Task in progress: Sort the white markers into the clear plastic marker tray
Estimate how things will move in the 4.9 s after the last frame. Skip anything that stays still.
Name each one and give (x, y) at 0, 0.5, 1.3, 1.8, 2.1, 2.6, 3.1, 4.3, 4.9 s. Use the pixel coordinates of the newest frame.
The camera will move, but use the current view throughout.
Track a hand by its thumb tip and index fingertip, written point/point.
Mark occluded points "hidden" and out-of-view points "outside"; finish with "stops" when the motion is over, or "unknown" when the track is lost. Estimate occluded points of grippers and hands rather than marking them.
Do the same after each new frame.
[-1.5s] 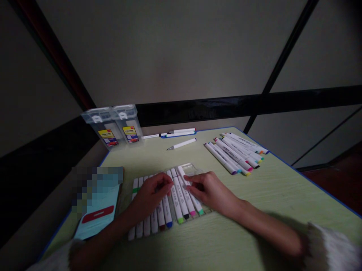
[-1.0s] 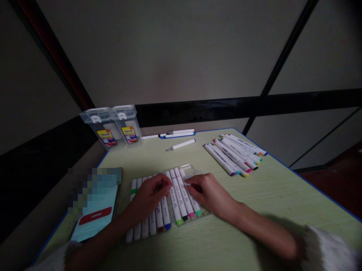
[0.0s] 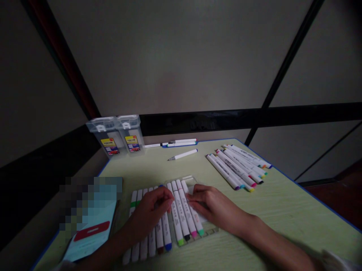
white marker with blue cap and grey tip: (183, 155) (183, 155) (183, 155) (183, 155) (180, 156) (181, 158) (182, 160) (187, 188) (186, 188)
left hand: (172, 201)/(172, 205) (171, 201)/(172, 206) (179, 225)/(193, 207) (179, 222)/(192, 208) (178, 222)/(192, 209) (177, 223)/(190, 209) (170, 207)/(177, 202) (168, 187)/(167, 197) (167, 185)/(163, 204)
right hand: (191, 203)/(186, 208) (191, 202)/(186, 208) (191, 202)/(186, 208) (194, 170)/(190, 175) (194, 157)/(184, 152) (192, 158)/(188, 160) (189, 160)/(188, 163) (195, 174)/(198, 188) (196, 173)/(200, 187)

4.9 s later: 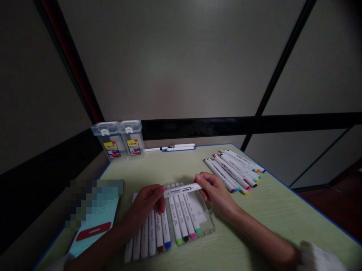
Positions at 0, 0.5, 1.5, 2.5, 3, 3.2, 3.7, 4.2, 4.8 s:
left hand: (167, 187)/(163, 204) (168, 188)/(164, 205) (167, 187)/(164, 209) (169, 194)/(168, 193) (169, 194)/(167, 196) (169, 194)/(167, 197) (168, 189)/(167, 203) (167, 188)/(168, 206) (171, 196)/(171, 193)
right hand: (194, 175)/(198, 189) (195, 174)/(197, 188) (190, 182)/(194, 187) (194, 178)/(196, 182) (194, 178)/(197, 182) (194, 177)/(197, 182) (193, 182)/(197, 181) (195, 182)/(196, 181) (194, 178)/(199, 185)

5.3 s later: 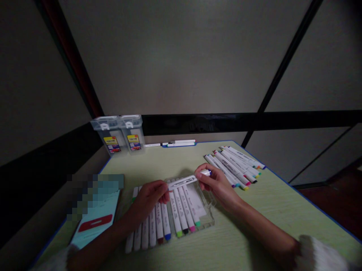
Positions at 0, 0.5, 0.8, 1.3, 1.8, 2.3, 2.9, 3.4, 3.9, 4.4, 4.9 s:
left hand: (169, 186)/(168, 200) (170, 187)/(170, 192) (171, 192)/(171, 187) (171, 191)/(170, 191) (170, 185)/(169, 200) (172, 193)/(173, 186) (169, 186)/(168, 200) (172, 193)/(173, 188) (171, 190)/(171, 191) (170, 186)/(168, 201) (170, 188)/(173, 189)

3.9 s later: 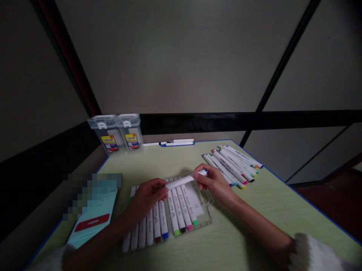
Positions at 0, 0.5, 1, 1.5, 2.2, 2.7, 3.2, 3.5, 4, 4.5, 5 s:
left hand: (169, 189)/(169, 190) (167, 185)/(165, 200) (168, 188)/(170, 189) (168, 193)/(173, 185) (168, 191)/(172, 187) (169, 192)/(168, 189) stops

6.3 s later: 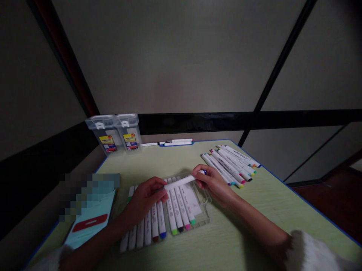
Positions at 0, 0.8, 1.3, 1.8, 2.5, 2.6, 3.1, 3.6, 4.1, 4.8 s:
left hand: (167, 191)/(167, 188) (166, 187)/(165, 195) (166, 185)/(164, 199) (167, 186)/(166, 192) (167, 191)/(167, 190) (168, 190)/(167, 190) (167, 187)/(165, 198) (167, 187)/(165, 200) (167, 187)/(164, 199) (167, 192)/(167, 187)

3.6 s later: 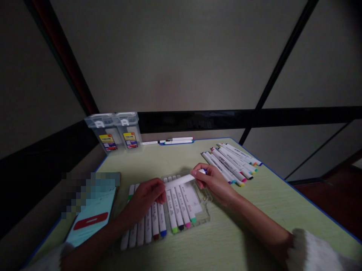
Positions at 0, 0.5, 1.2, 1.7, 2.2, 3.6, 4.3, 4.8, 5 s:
left hand: (167, 186)/(165, 198) (167, 185)/(164, 198) (167, 190)/(167, 186) (167, 187)/(166, 192) (166, 184)/(164, 200) (166, 184)/(166, 195) (167, 188)/(167, 191) (165, 184)/(163, 200) (165, 183)/(163, 201)

